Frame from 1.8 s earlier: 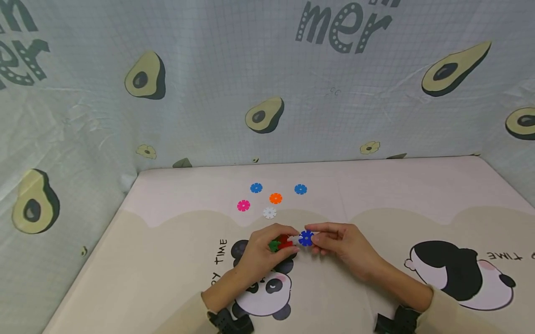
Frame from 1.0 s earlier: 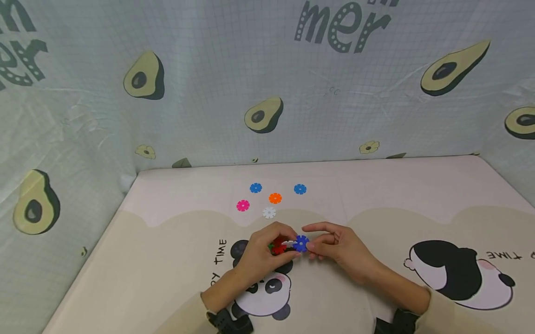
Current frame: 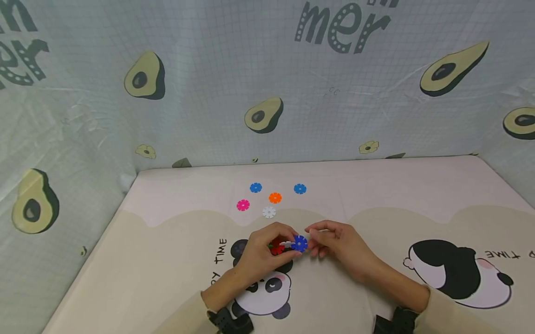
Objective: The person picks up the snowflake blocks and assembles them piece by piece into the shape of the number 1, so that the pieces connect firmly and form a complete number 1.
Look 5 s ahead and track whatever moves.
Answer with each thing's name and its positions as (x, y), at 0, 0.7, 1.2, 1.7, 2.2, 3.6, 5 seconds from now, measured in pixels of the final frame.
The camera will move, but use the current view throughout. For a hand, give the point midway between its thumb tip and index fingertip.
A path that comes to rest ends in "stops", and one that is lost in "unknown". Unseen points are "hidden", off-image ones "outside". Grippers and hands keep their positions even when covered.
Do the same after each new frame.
white snowflake block: (269, 212) (269, 212) (269, 212) (269, 212) (269, 212) (276, 216) (295, 217)
right hand: (304, 231) (307, 212) (293, 202) (280, 204) (272, 209) (270, 217) (293, 214)

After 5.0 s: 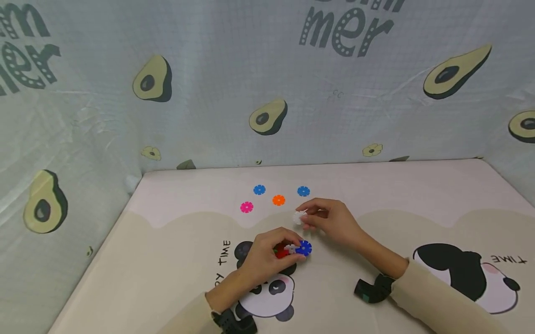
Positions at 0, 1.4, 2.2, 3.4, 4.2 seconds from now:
white snowflake block: (299, 218) (317, 241) (314, 244) (312, 246) (309, 242)
right hand: (297, 215) (315, 238) (313, 243) (310, 248) (310, 242)

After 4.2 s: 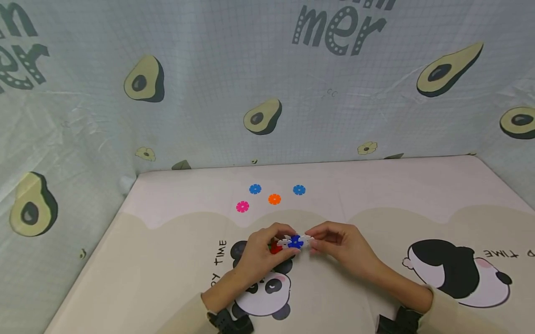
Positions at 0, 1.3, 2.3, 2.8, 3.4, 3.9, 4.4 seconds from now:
right hand: (305, 240) (312, 224) (304, 193) (299, 190) (296, 188) (296, 189) (297, 193)

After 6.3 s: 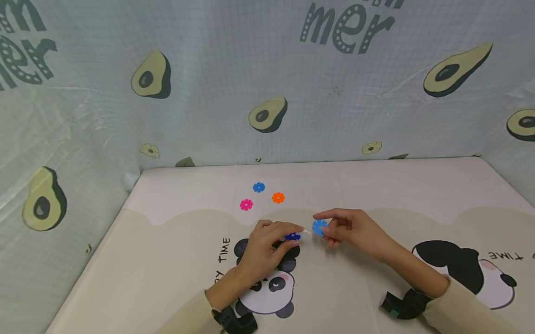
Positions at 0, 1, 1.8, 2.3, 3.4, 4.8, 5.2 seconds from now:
white snowflake block: (306, 231) (306, 232) (305, 232) (304, 234) (305, 235) (300, 234) (296, 237)
light blue snowflake block: (320, 227) (317, 233) (317, 235) (316, 237) (315, 238) (310, 237) (307, 241)
right hand: (316, 223) (313, 228) (312, 234) (311, 235) (311, 237) (308, 232) (306, 234)

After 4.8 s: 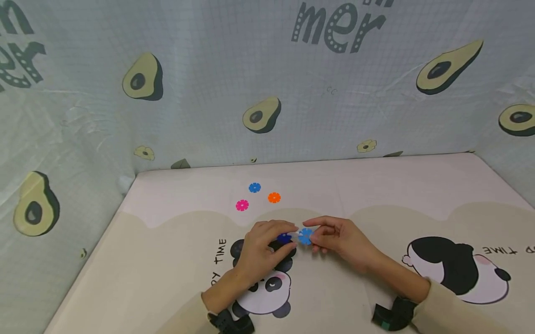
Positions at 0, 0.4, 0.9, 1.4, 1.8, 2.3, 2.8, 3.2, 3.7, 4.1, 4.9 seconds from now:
right hand: (304, 231) (301, 234) (299, 234) (300, 234) (304, 222) (293, 204) (278, 194) stops

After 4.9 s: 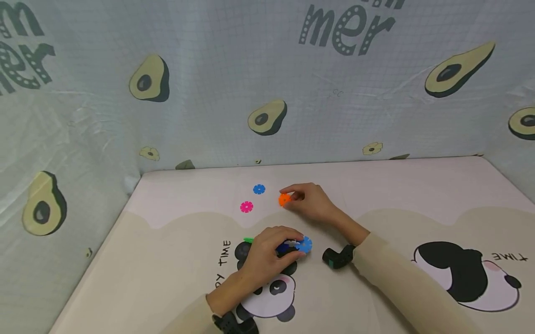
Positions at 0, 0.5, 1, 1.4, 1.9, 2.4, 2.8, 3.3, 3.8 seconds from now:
orange snowflake block: (285, 199) (299, 199) (312, 212) (316, 222) (318, 234) (320, 237) (319, 240) (318, 243) (317, 246)
right hand: (280, 198) (294, 200) (308, 212) (313, 222) (314, 232) (316, 236) (315, 239) (314, 242) (314, 248)

